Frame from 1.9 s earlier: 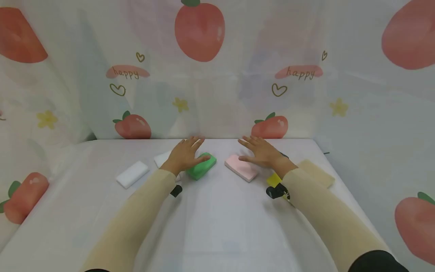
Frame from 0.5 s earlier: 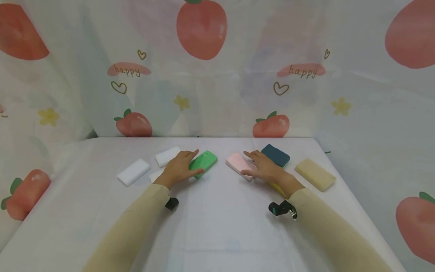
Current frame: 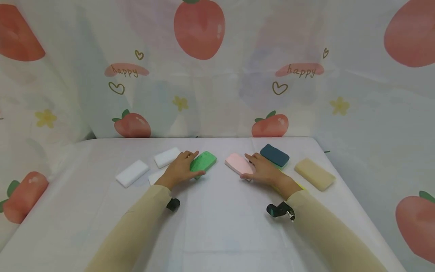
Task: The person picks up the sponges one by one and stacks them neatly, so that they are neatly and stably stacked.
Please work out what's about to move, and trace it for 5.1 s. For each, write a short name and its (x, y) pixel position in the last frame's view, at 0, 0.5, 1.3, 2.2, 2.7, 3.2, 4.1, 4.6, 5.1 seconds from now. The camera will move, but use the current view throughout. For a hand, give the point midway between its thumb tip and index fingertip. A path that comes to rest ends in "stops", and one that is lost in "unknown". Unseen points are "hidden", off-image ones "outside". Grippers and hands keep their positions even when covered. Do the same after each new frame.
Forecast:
green sponge: (202, 164) (202, 164) (201, 164) (200, 165) (203, 166) (206, 169) (211, 175) (215, 178) (219, 181)
left hand: (210, 162) (209, 164) (209, 165) (206, 165) (209, 167) (211, 169) (217, 174) (221, 177) (224, 180)

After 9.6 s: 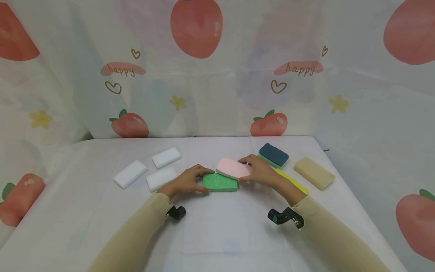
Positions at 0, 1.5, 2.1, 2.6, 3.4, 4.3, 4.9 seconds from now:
pink sponge: (232, 168) (227, 174) (224, 175) (221, 177) stops
right hand: (246, 171) (239, 174) (236, 175) (233, 176) stops

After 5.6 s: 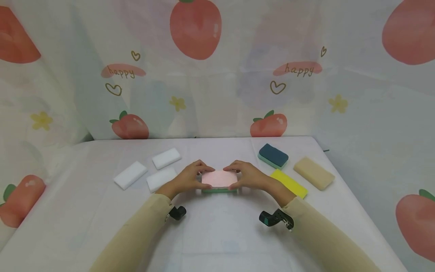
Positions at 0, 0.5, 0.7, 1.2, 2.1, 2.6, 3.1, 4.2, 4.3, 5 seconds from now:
right hand: (233, 179) (239, 178) (242, 177) (263, 172) (298, 187) stops

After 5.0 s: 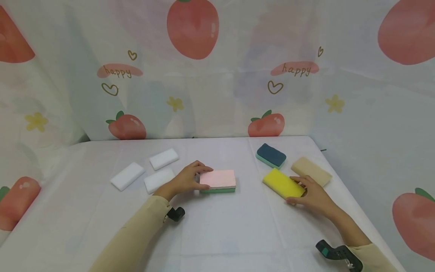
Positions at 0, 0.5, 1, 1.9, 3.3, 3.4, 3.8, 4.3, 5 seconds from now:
yellow sponge: (283, 185) (281, 183) (274, 177) (266, 169) (255, 166) (254, 166) (251, 164) (245, 165) (240, 166)
right hand: (294, 189) (292, 186) (285, 180) (280, 172) (268, 168) (268, 168) (265, 167) (259, 167) (255, 168)

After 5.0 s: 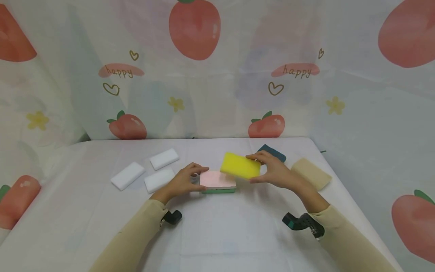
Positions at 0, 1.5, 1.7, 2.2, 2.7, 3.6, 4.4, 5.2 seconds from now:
yellow sponge: (241, 166) (226, 169) (225, 171) (223, 173) (221, 174) (218, 175) stops
right hand: (255, 169) (241, 170) (240, 172) (238, 172) (237, 172) (233, 174) stops

